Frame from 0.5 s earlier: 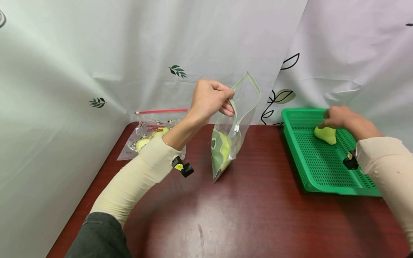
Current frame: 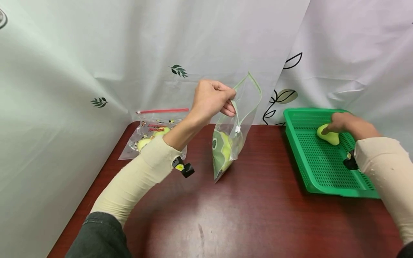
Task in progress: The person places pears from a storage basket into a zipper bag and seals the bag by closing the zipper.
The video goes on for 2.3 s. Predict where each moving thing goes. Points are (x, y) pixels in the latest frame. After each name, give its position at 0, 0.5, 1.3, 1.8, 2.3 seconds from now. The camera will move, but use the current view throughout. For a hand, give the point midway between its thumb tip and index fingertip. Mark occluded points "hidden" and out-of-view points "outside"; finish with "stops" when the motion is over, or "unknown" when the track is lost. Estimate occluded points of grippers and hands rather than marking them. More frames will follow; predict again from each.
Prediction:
yellow-green pear: (327, 134) (326, 134) (325, 135) (325, 127) (324, 117)

